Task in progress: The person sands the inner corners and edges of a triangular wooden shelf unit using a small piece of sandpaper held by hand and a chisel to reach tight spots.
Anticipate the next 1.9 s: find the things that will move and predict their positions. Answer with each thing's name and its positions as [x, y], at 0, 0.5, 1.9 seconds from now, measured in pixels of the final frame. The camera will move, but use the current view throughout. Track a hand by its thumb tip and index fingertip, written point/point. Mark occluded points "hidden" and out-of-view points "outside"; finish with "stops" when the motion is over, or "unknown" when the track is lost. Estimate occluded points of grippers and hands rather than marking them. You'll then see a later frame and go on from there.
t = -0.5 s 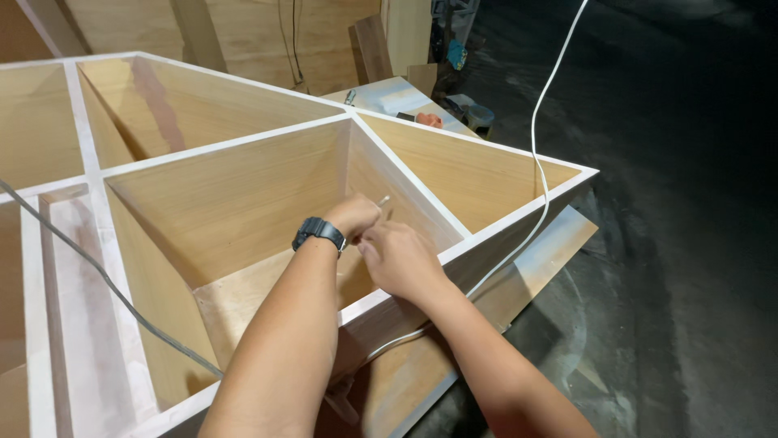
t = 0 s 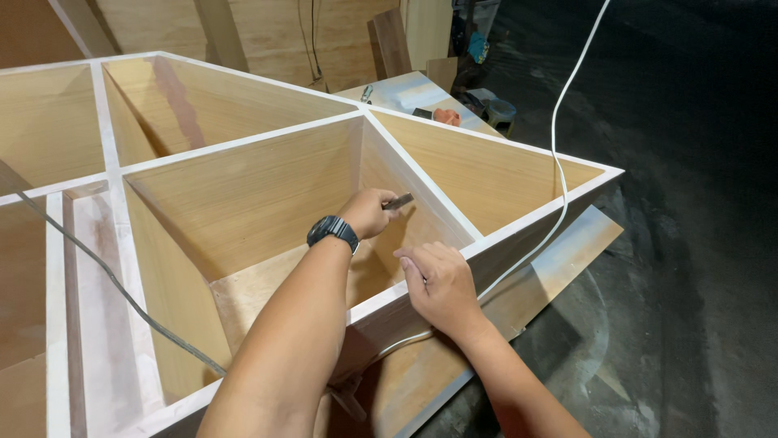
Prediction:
metal chisel with green handle: [394, 203] [399, 187] [386, 173]
left hand: [396, 212]/[399, 208] [390, 188]/[396, 193] [380, 185]/[375, 189]

